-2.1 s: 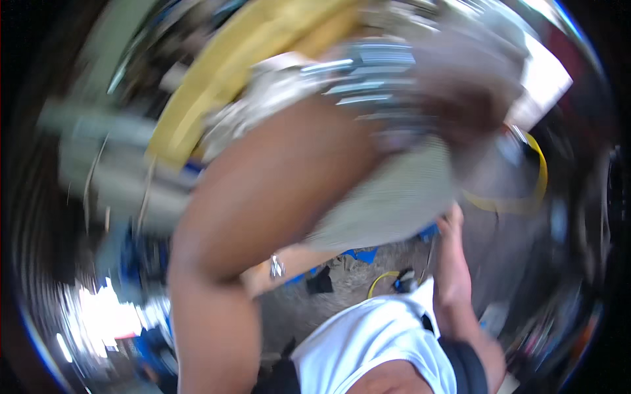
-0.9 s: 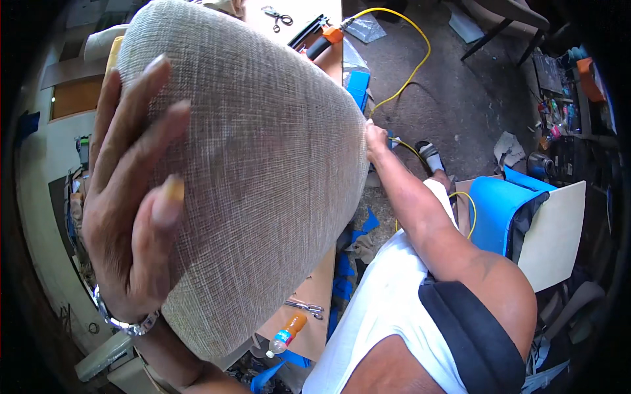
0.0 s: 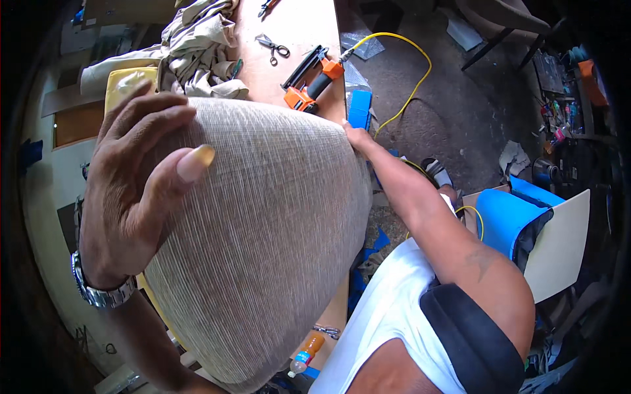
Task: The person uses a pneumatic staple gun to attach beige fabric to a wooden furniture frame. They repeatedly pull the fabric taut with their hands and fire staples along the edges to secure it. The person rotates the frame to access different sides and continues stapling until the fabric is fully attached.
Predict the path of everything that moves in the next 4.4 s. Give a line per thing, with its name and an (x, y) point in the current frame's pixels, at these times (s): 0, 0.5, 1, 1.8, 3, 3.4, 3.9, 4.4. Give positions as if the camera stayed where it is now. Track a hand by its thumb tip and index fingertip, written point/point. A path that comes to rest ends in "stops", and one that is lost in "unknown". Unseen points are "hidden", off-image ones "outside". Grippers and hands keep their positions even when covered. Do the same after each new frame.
curved wooden chair frame covered in beige fabric: (256, 227) (280, 199) (277, 247) (277, 210) (255, 247) (244, 248) (304, 218) (364, 195)
left hand: (192, 186)/(176, 114) (213, 194)/(186, 180) (202, 293)/(183, 221) (285, 371)/(248, 356) (249, 363)/(223, 354) (249, 342)/(231, 346) (299, 294)/(289, 294) (375, 279)/(371, 279)
right hand: (348, 118)/(348, 138) (359, 131)/(365, 143) (370, 172)/(361, 180) (374, 182)/(369, 191) (371, 77)/(366, 90) (138, 182)/(119, 137) (291, 100)/(295, 112) (333, 91)/(336, 97)

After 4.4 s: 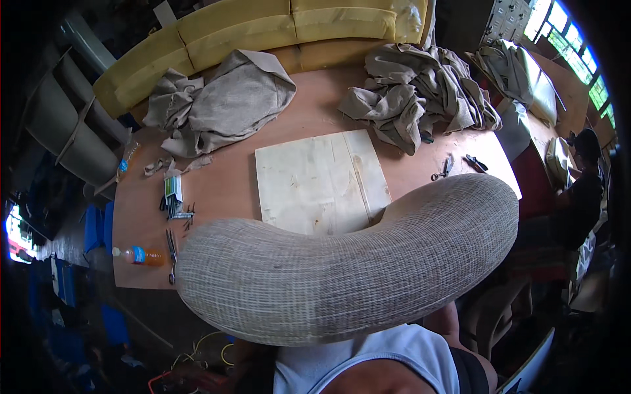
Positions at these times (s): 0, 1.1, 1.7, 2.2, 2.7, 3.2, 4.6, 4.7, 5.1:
curved wooden chair frame covered in beige fabric: (345, 276) (299, 95) (293, 84) (303, 92) (299, 146) (304, 163) (300, 162) (300, 162) (295, 149)
left hand: (257, 299)/(250, 292) (183, 154)/(196, 142) (184, 93)/(198, 98) (196, 118)/(208, 112) (187, 178)/(202, 174) (203, 165)/(212, 162) (227, 127)/(265, 139) (222, 120)/(277, 140) (253, 113)/(297, 128)
right hand: (429, 243)/(418, 239) (415, 100)/(402, 90) (443, 75)/(430, 71) (436, 132)/(425, 129) (418, 139)/(403, 137) (409, 129)/(409, 131) (339, 101)/(301, 131) (341, 72)/(297, 108) (319, 123)/(311, 135)

